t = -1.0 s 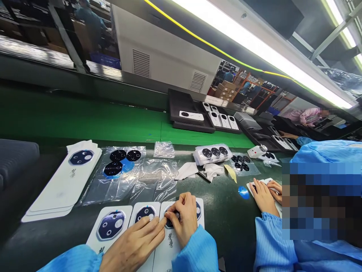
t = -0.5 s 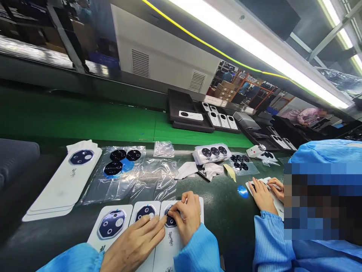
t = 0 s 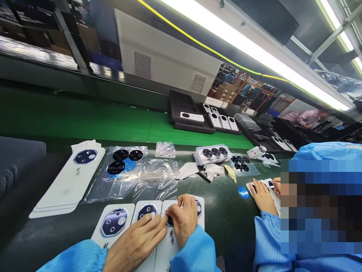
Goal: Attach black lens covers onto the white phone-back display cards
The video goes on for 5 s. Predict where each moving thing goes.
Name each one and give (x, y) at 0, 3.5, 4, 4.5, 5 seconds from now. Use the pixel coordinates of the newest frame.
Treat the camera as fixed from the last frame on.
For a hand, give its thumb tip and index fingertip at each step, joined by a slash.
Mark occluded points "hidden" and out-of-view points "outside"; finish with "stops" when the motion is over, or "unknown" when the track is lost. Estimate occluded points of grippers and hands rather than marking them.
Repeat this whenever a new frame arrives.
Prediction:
left hand: (154, 231)/(166, 230) (122, 242)/(136, 239) (126, 242)/(137, 239) stops
right hand: (176, 206)/(171, 211) (163, 228)/(168, 218) (157, 215)/(151, 220) (154, 210)/(146, 218) (154, 210)/(146, 218)

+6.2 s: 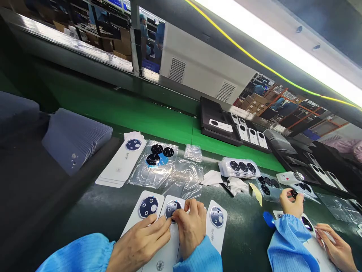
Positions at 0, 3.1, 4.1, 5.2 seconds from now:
left hand: (160, 231)/(169, 230) (167, 221)/(165, 219) (159, 226)/(168, 223) (159, 227)/(168, 224)

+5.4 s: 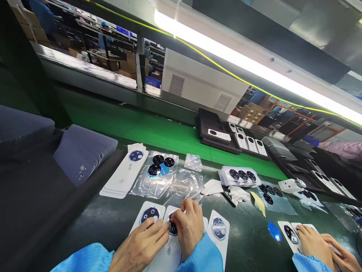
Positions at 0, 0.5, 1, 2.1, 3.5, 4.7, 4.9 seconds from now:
left hand: (159, 235)/(169, 233) (157, 238)/(167, 236) (129, 239)/(142, 238) (133, 237)/(145, 235) (131, 243)/(144, 237) stops
right hand: (178, 208)/(174, 220) (190, 218)/(186, 225) (169, 243)/(172, 245) (156, 217)/(147, 221) (155, 210)/(147, 218) (148, 211)/(148, 220) (168, 209)/(161, 214)

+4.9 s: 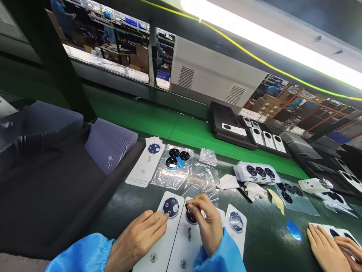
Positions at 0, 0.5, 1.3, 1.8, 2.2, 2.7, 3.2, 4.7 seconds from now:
left hand: (160, 229)/(167, 227) (162, 221)/(168, 218) (159, 218)/(167, 215) stops
right hand: (189, 202)/(182, 205) (196, 228)/(194, 226) (193, 213)/(189, 216) (175, 202)/(169, 205) (172, 199)/(166, 204) (177, 195)/(171, 198) (172, 197)/(168, 202) (170, 198)/(169, 206)

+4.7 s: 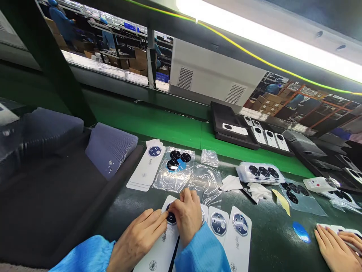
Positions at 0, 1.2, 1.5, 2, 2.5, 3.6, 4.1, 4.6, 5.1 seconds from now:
white phone-back display card: (163, 237) (163, 237) (163, 237) (167, 240) (178, 235) (158, 234) (159, 229) (157, 234) (158, 238)
left hand: (161, 224)/(169, 222) (166, 215)/(175, 196) (162, 217)/(177, 199) (165, 226)/(175, 211) (191, 200)/(189, 206) (158, 230)/(161, 210) (157, 228)/(160, 211) (156, 221)/(163, 209) (162, 205)/(169, 208)
right hand: (173, 201)/(172, 209) (217, 170)/(219, 167) (225, 171)/(219, 160) (197, 230)/(197, 205) (191, 226)/(182, 219) (174, 221)/(161, 222) (167, 217)/(161, 219) (180, 224)/(168, 225) (168, 250)/(156, 248)

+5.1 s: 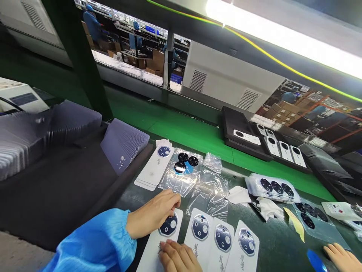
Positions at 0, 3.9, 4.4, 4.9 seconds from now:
white phone-back display card: (161, 243) (218, 240) stops
white phone-back display card: (197, 246) (204, 248) (203, 249) (205, 246)
left hand: (167, 208)/(174, 213) (207, 214)/(213, 222) (201, 219)/(209, 229) outside
right hand: (170, 259)/(157, 253) outside/(196, 265) (214, 266)/(197, 265) outside

